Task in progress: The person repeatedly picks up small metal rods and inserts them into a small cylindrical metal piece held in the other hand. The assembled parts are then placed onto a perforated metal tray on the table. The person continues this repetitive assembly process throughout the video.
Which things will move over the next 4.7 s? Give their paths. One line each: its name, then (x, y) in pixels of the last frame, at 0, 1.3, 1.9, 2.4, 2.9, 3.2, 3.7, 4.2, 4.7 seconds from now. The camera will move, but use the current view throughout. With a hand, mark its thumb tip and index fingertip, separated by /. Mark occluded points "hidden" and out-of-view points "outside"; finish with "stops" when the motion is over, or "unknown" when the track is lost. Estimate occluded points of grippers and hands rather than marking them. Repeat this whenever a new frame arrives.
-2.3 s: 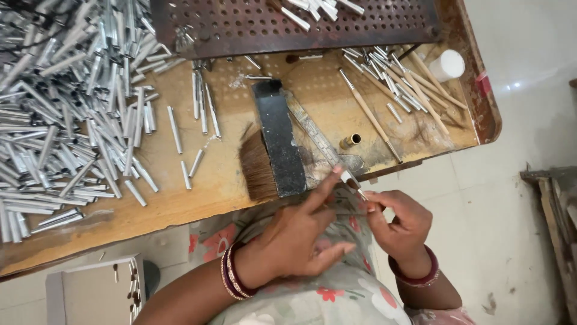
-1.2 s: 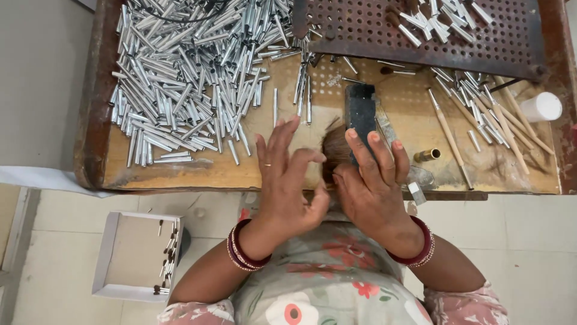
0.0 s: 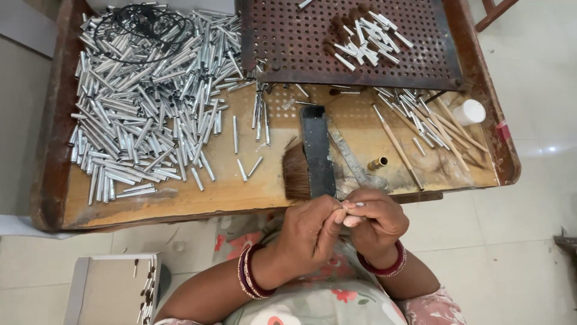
tuft of brown bristles: (345, 209) (375, 175) hidden hidden hidden (380, 163) (384, 193) (367, 204) (381, 204)
left hand: (344, 212)/(341, 217) (359, 169)/(356, 125) (270, 164)/(268, 158) (268, 161)/(260, 154) (270, 167)/(261, 160) (272, 165)/(264, 158) (362, 194)/(361, 172) (366, 205)/(362, 210) (284, 173)/(278, 165)
right hand: (345, 215)/(352, 207) (372, 181)/(401, 141) (373, 166)/(380, 156) (367, 168)/(381, 163) (366, 170)/(382, 163) (379, 159)/(386, 158) (408, 194)/(401, 189) (369, 217)/(376, 194) (394, 201)/(395, 197)

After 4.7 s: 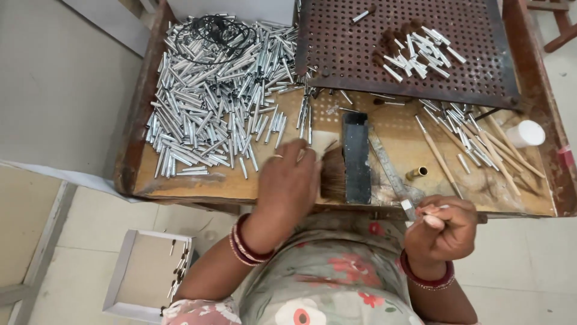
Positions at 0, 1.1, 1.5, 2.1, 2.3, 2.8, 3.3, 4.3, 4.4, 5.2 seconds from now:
silver metal ferrule tube: hidden (390, 218) (389, 223) (382, 219) (384, 222) (375, 212) (338, 172) (389, 227) (390, 227) (386, 231)
wooden stick with metal tip: (439, 157) (439, 157) (439, 157) (439, 157) (439, 157) (439, 157) (396, 211) (430, 159) stops
tuft of brown bristles: (417, 215) (395, 224) (393, 227) hidden hidden hidden (354, 186) hidden hidden hidden
left hand: (325, 173)/(319, 165) (375, 219)/(381, 211) (367, 220)/(379, 213) (371, 220)/(373, 213) (377, 226)/(374, 217) (373, 224)/(373, 212) (334, 177)/(336, 169) (389, 232)/(388, 220) (386, 234)/(385, 221) (367, 211)/(368, 215)
right hand: (433, 213)/(434, 211) (407, 225)/(403, 220) (390, 232)/(402, 224) (392, 245)/(407, 210) (400, 287)/(409, 206) (397, 208)/(403, 198) (404, 217)/(416, 214) (387, 236)/(392, 219) (384, 236)/(390, 223) (382, 240)/(391, 234)

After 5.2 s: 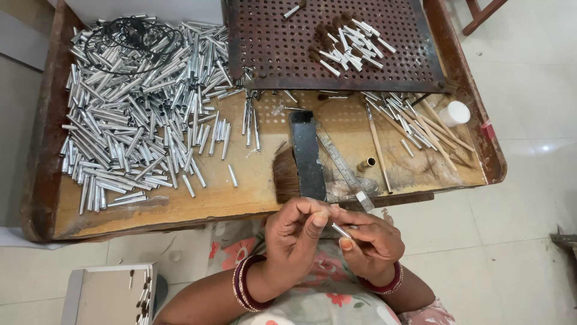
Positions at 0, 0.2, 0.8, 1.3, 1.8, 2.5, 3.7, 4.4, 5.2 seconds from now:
silver metal ferrule tube: (342, 231) (342, 226) (387, 229) (382, 226) hidden hidden hidden hidden hidden
tuft of brown bristles: hidden hidden hidden hidden hidden hidden (322, 211) (371, 164) hidden
left hand: (320, 215)/(323, 217) (341, 229)/(333, 226) (362, 238)/(362, 232) (352, 243)/(340, 230) (340, 269)/(348, 258) (234, 201)/(224, 171) (322, 217)/(319, 221) (368, 197)/(368, 155) (328, 180)/(319, 153)
right hand: (341, 240)/(348, 231) (341, 230)/(347, 225) (377, 232)/(386, 228) (387, 226)/(381, 217) (393, 120)/(395, 118) (289, 201)/(294, 193) (322, 223)/(330, 207) (381, 162)/(382, 161) (365, 170)/(385, 148)

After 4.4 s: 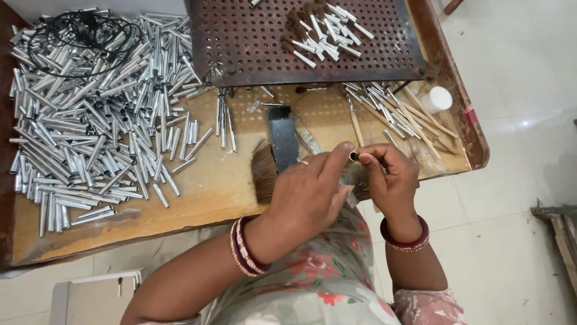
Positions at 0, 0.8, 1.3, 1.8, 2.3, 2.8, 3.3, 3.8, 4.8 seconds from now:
tuft of brown bristles: (353, 156) hidden hidden hidden hidden (360, 159) (349, 198) (306, 196) (347, 187)
left hand: (351, 192)/(349, 149) (307, 180)/(295, 153) (242, 171)/(236, 175) (240, 169)/(229, 164) (247, 175)/(233, 166) (288, 187)/(277, 174) (341, 203)/(341, 201) (310, 202)/(309, 208) (199, 140)/(202, 130)
right hand: (365, 153)/(365, 151) (349, 162)/(367, 139) (346, 166)/(360, 157) (343, 166)/(357, 159) (343, 168)/(359, 156) (362, 160)/(364, 160) (366, 202)/(361, 195) (356, 212)/(361, 199) (358, 187)/(361, 181)

